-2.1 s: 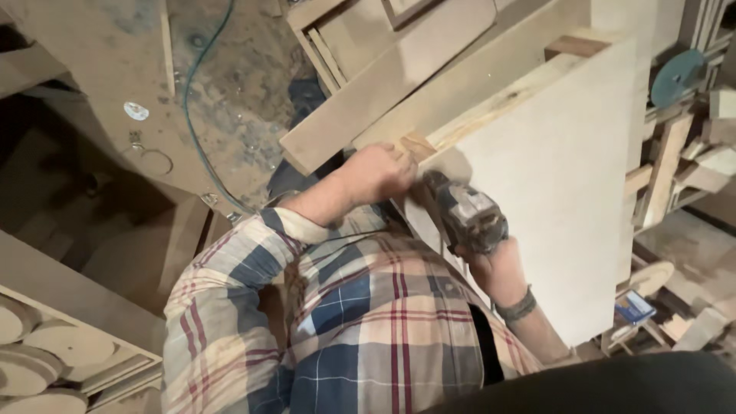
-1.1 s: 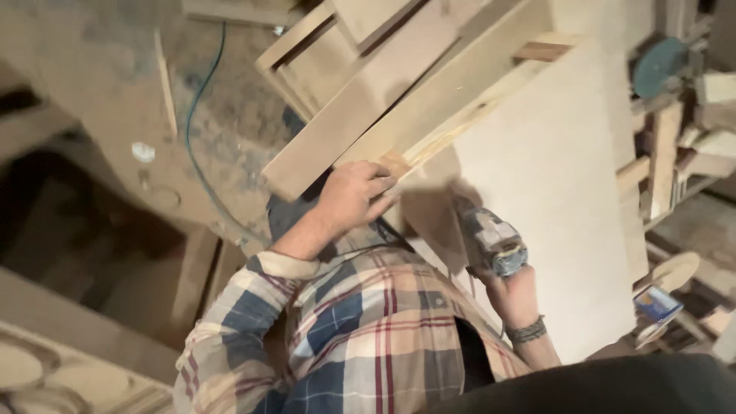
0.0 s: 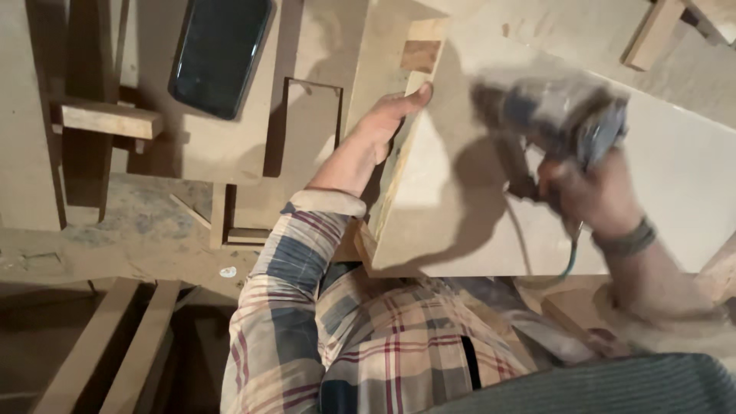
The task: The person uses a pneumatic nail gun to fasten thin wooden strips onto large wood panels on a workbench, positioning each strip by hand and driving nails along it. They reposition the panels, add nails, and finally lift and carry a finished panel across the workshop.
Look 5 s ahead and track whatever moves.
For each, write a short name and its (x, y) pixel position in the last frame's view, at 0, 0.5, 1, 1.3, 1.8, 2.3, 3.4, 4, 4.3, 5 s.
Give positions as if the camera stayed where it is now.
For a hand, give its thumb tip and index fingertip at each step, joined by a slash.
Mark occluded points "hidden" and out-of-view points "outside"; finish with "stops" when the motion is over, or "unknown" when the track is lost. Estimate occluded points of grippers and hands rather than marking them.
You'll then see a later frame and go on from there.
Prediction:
blue pneumatic nail gun: (560, 132) (551, 70) (580, 57) (548, 60) (560, 66) (563, 36) (500, 165) (461, 228) (471, 229) (598, 206)
left hand: (423, 90)/(438, 102) (451, 125)/(407, 82) (450, 122)/(413, 81) (448, 114)/(419, 73) (448, 109)/(429, 85) (456, 115)/(442, 96) (391, 250)/(386, 248) (383, 264)/(377, 261) (394, 272)/(377, 260) (441, 196)/(442, 171)
right hand: (548, 164)/(547, 167) (543, 95)/(542, 97) (565, 82)/(554, 64) (533, 75)/(550, 104) (593, 48)/(572, 58) (602, 37)/(569, 53) (518, 197)/(513, 175) (480, 253)/(483, 245) (486, 256)/(488, 241) (610, 223)/(596, 224)

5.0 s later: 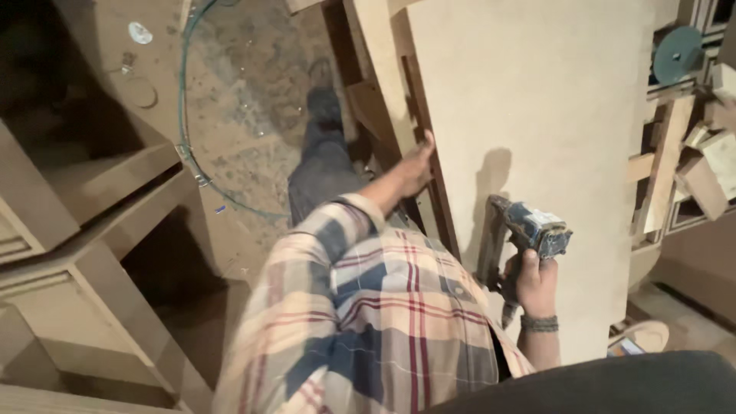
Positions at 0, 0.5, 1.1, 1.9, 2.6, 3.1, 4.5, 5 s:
blue pneumatic nail gun: (527, 236) (531, 114) (532, 94) (557, 98) (525, 90) (535, 132) (523, 163) (523, 163)
left hand: (432, 128)/(433, 137) (469, 190)/(471, 192) (470, 185)/(469, 182) (477, 188)/(478, 180) (485, 194)/(485, 181) (471, 205)/(485, 210) (476, 220)/(482, 224) (466, 215)/(472, 214)
right hand: (531, 246)/(510, 254) (516, 153)/(548, 126) (463, 230)/(491, 208) (529, 131)/(548, 87) (516, 98)/(522, 97) (522, 169)/(556, 144) (456, 240)/(505, 219) (450, 242)/(494, 218)

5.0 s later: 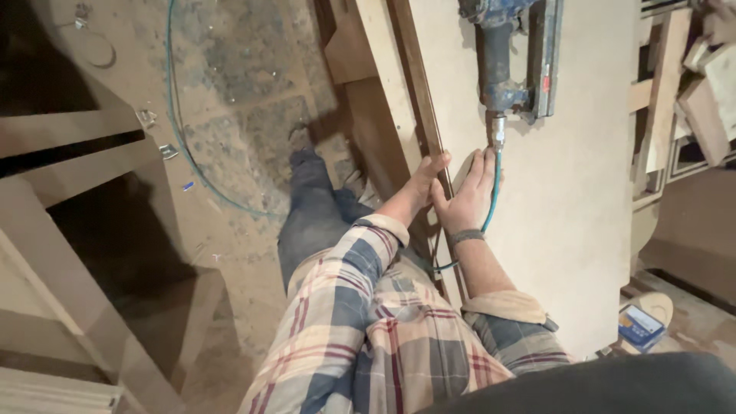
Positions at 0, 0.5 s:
left hand: (451, 149)/(458, 154) (448, 172)/(445, 172)

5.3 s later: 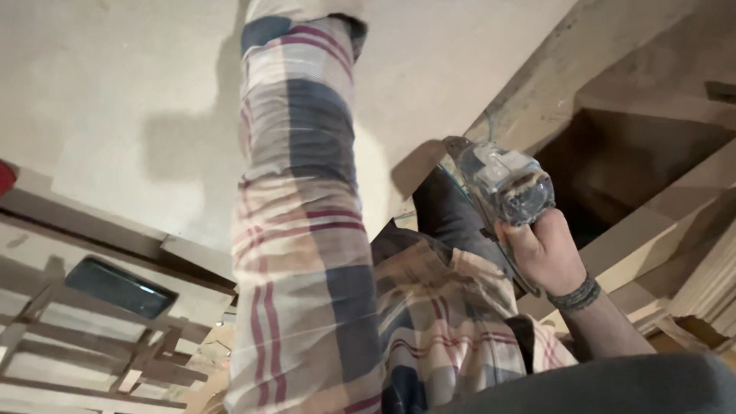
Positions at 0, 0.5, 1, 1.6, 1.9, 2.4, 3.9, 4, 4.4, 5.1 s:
blue pneumatic nail gun: (504, 190) (589, 123) (652, 40) outside outside (630, 103) outside stops
large pale wood panel: (230, 92) (230, 92) outside outside outside outside outside outside outside outside
right hand: (506, 218)/(503, 232) (582, 153)/(567, 173) (634, 84)/(623, 102) outside/(696, 7) (689, 23)/(668, 41) (590, 143)/(593, 144) unknown

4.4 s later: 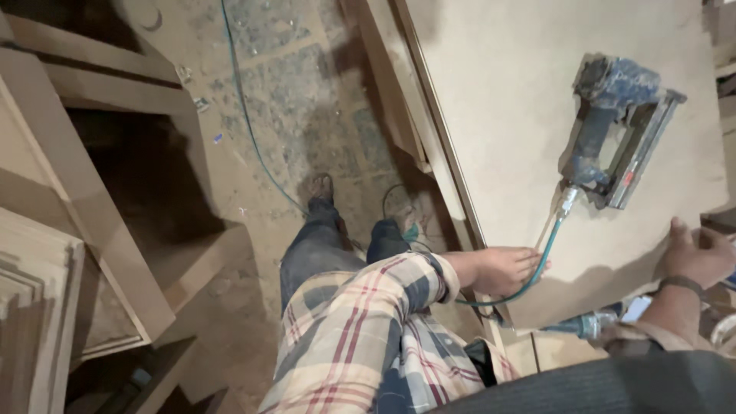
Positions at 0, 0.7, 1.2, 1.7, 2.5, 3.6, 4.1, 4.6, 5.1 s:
large pale wood panel: (563, 98) (572, 96) (514, 33) (487, 37) (549, 86) (554, 84) (570, 89) (563, 73) (588, 73)
left hand: (500, 286)/(539, 265) (500, 287)/(542, 269) (495, 287)/(537, 283) (482, 275)/(521, 267) (471, 284)/(493, 281) (476, 279)/(497, 274) (480, 278)/(494, 271) (477, 269)/(503, 265) (445, 212)/(473, 193)
right hand: (673, 225)/(696, 229) (678, 214)/(709, 217) (540, 276)/(574, 269) (558, 282)/(563, 287) (605, 288)/(600, 285) (602, 301)/(613, 304) (615, 309)/(631, 302) (583, 297)/(594, 288) (648, 296)/(630, 289)

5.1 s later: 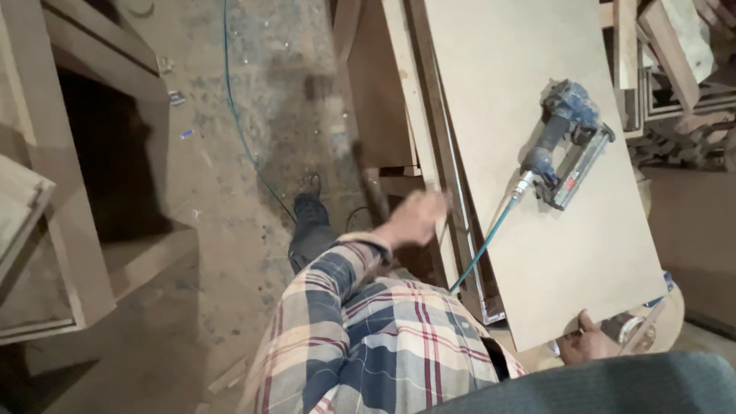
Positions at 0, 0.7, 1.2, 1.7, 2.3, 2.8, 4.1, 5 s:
large pale wood panel: (535, 127) (541, 122) (518, 115) (497, 114) (496, 139) (497, 138) (517, 106) (473, 117)
left hand: (425, 220)/(451, 205) (438, 146)/(449, 108) (441, 156)/(436, 138) (430, 210)/(453, 181) (449, 233)/(472, 222) (447, 229)/(469, 222) (441, 253)/(464, 247) (433, 234)/(452, 228)
right hand: (584, 306)/(569, 302) (595, 312)/(579, 312) (545, 301)/(531, 303) (556, 274)/(573, 289) (569, 253)/(594, 267) (565, 253)/(581, 266) (431, 119)/(471, 81) (469, 317)/(500, 328)

